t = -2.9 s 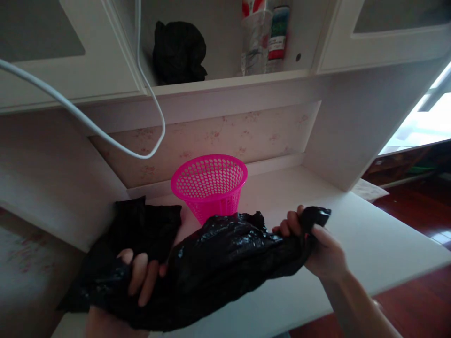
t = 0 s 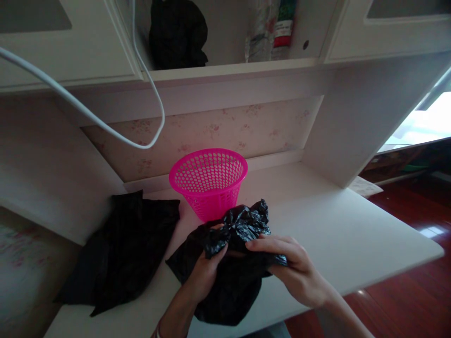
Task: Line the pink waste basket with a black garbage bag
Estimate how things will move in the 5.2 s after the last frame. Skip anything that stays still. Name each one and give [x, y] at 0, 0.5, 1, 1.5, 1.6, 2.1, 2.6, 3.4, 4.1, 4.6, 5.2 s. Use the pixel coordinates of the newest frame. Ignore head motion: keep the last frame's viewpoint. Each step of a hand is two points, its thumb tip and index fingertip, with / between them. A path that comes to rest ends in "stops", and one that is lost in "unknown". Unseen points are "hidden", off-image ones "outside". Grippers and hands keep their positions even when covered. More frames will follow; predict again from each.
filled black garbage bag: [227, 270] [226, 259] [227, 260] [227, 254] [225, 249] [225, 249] [226, 255] [223, 246] [257, 240] [296, 223] [290, 217]
right hand: [261, 260]/[248, 251] [263, 238]/[253, 238] [234, 233]/[233, 234] [240, 278]/[235, 276] [237, 270]/[231, 263] [232, 271]/[231, 250] [256, 249]/[253, 263] [284, 246]/[275, 243] [269, 233]/[271, 227] [304, 192]/[303, 192] [306, 202]/[308, 193]

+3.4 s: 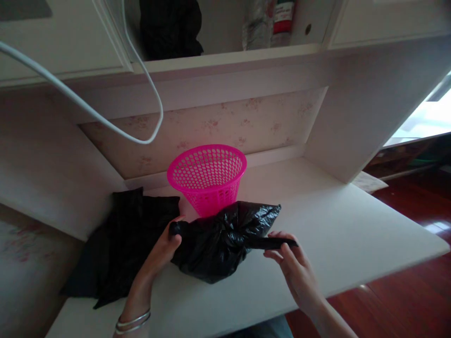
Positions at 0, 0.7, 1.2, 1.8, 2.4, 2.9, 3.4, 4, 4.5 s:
filled black garbage bag: [222, 242] [257, 236] [296, 219] [290, 213] stops
empty black garbage bag: [121, 246] [121, 246] [121, 246] [121, 246] [125, 241] [138, 242] [139, 259] [164, 264] [175, 264]
left hand: [184, 231]/[185, 220] [245, 255]/[245, 242] [298, 265]/[292, 240] [225, 253]/[229, 255] [148, 213]/[142, 212] [144, 204]/[144, 208] [133, 224]/[151, 216] [167, 231]/[171, 227] [172, 229]/[168, 221]
right hand: [283, 243]/[275, 240] [268, 230]/[271, 224] [305, 188]/[304, 188] [307, 199]/[309, 188] [248, 266]/[245, 275] [249, 261]/[248, 267] [199, 298]/[204, 238] [221, 254]/[217, 248] [228, 272]/[230, 245]

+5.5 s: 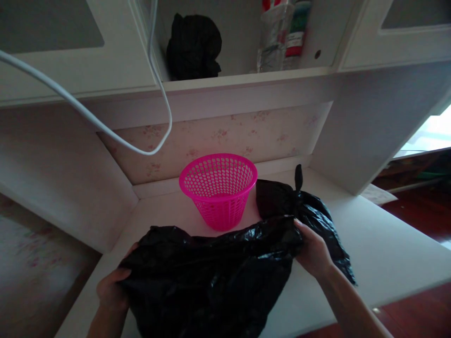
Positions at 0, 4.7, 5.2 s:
pink plastic waste basket: [219, 190] [219, 192] [222, 226]
left hand: [128, 266]/[136, 247] [200, 196]/[201, 195] [199, 230]/[197, 227]

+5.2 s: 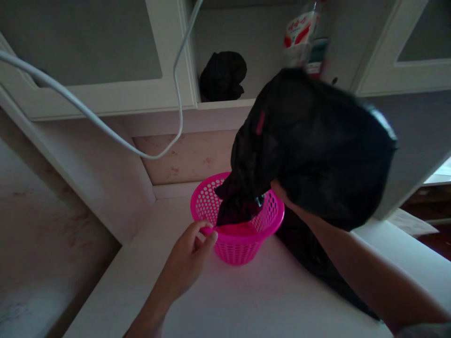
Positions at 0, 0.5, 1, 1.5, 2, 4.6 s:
empty black garbage bag: hidden [236, 190] [243, 195] [248, 234] [238, 227] [243, 246]
pink plastic waste basket: [236, 230] [239, 243] [242, 245] [242, 245] [242, 245] hidden
left hand: [216, 230]/[212, 228] [203, 204]/[200, 210] [174, 202]/[177, 200] [167, 240]/[174, 261] [171, 216]/[176, 216] [196, 280]/[219, 299]

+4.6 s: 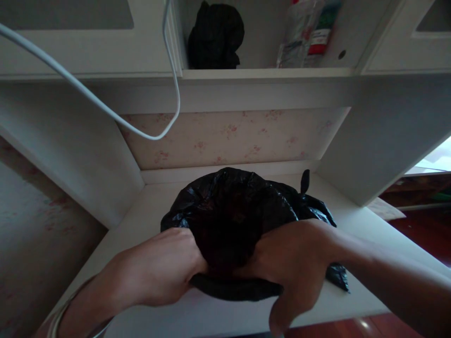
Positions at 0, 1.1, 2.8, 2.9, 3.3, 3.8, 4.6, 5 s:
empty black garbage bag: [229, 230] [215, 237] [209, 231] [209, 231] [204, 236] [212, 230] [210, 230] [211, 238]
left hand: [179, 264]/[201, 282] [147, 259]/[182, 264] unknown

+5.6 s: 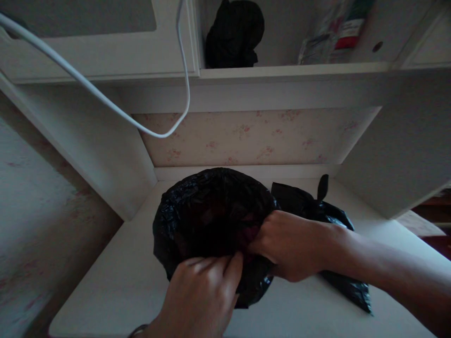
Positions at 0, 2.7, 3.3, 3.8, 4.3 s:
empty black garbage bag: [215, 230] [209, 225] [207, 235] [201, 231] [202, 230]
left hand: [230, 284]/[243, 263] [232, 289]/[227, 271] [189, 273]/[203, 291] [232, 302]/[231, 277] [213, 333]/[218, 287]

